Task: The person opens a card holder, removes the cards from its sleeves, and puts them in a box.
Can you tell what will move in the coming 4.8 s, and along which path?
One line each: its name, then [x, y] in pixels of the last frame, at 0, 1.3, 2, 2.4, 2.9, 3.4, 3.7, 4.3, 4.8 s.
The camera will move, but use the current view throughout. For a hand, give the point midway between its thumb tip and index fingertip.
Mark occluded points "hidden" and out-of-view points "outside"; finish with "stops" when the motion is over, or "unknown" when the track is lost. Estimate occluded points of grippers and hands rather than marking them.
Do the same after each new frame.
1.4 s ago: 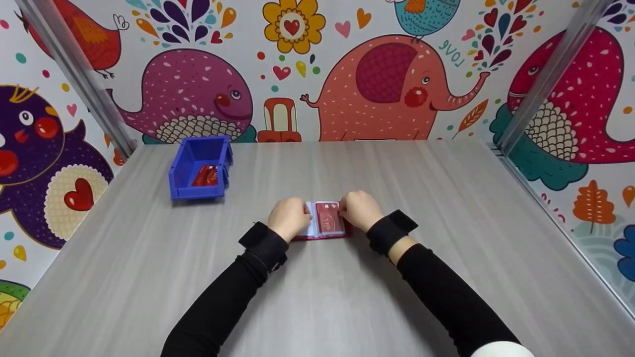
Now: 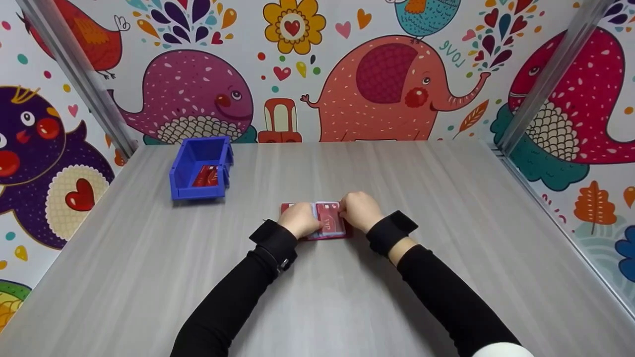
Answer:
red VIP card: [328, 218] [318, 217] [309, 216] [298, 207] [263, 178] [235, 166] [215, 159] [198, 163] [205, 163]
left hand: [317, 228] [305, 229] [291, 225] [279, 219] [246, 195] [220, 182] [202, 175] [187, 179] [192, 178]

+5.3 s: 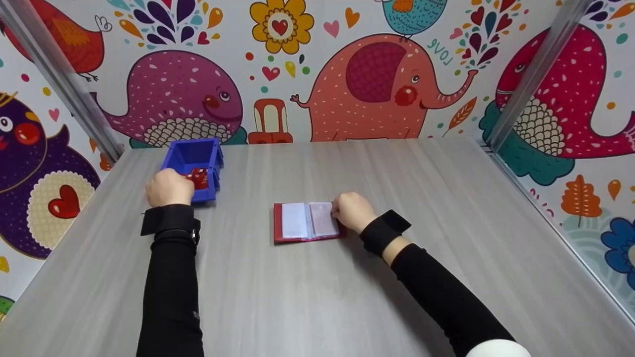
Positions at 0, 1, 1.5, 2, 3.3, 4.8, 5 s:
left hand: [180, 187] [190, 184] [210, 183] [246, 194] [279, 227] stops

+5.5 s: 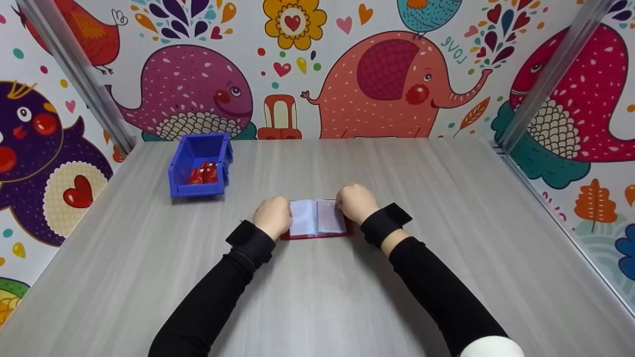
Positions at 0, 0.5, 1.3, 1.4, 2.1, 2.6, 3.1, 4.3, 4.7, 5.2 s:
right hand: [339, 209] [337, 211] [327, 212] [329, 212] [313, 216] [313, 217] [313, 219] [314, 219] [314, 219] [319, 211]

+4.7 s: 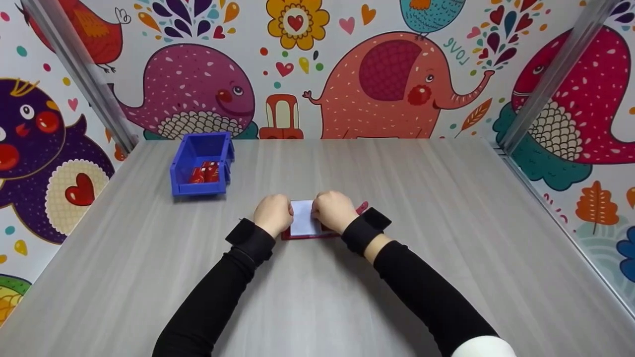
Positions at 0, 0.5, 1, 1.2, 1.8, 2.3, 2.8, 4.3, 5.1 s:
left hand: [287, 221] [287, 221] [288, 221] [288, 221] [287, 221] [287, 221] [296, 216] [317, 222] [318, 221]
right hand: [315, 219] [321, 211] [338, 204] [341, 204] [340, 211] stops

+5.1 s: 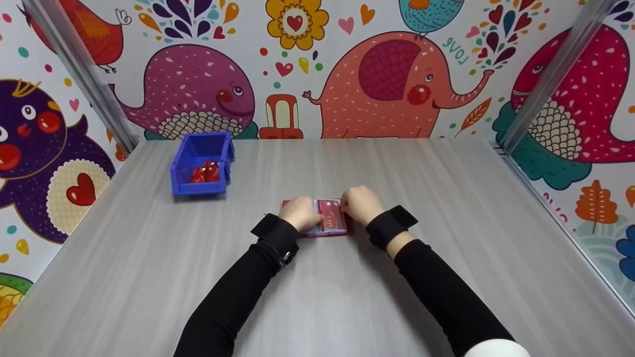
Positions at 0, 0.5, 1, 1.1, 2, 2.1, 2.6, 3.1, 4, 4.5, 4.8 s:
red VIP card: [329, 215] [325, 215] [320, 215] [319, 215] [314, 213] [312, 213] [305, 204] [280, 188] [244, 169] [231, 164] [218, 162]
left hand: [318, 220] [313, 221] [308, 223] [307, 224] [299, 221] [297, 220] [287, 213] [264, 200] [231, 181] [218, 176] [206, 174]

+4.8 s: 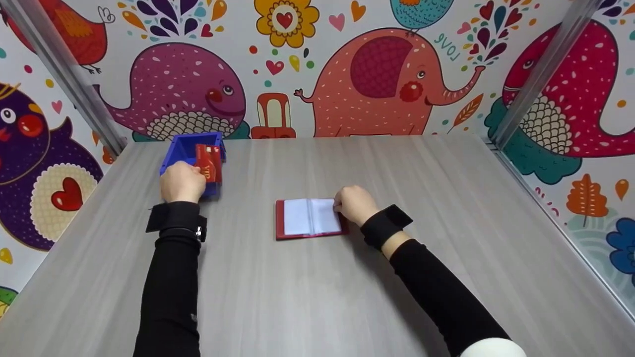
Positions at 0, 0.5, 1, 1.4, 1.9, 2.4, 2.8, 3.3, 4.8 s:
red VIP card: [208, 164] [190, 162] [193, 161] [195, 160] [199, 168] stops
left hand: [197, 176] [179, 177] [180, 173] [183, 172] [180, 172] [198, 170] [229, 177] [261, 201] [282, 223]

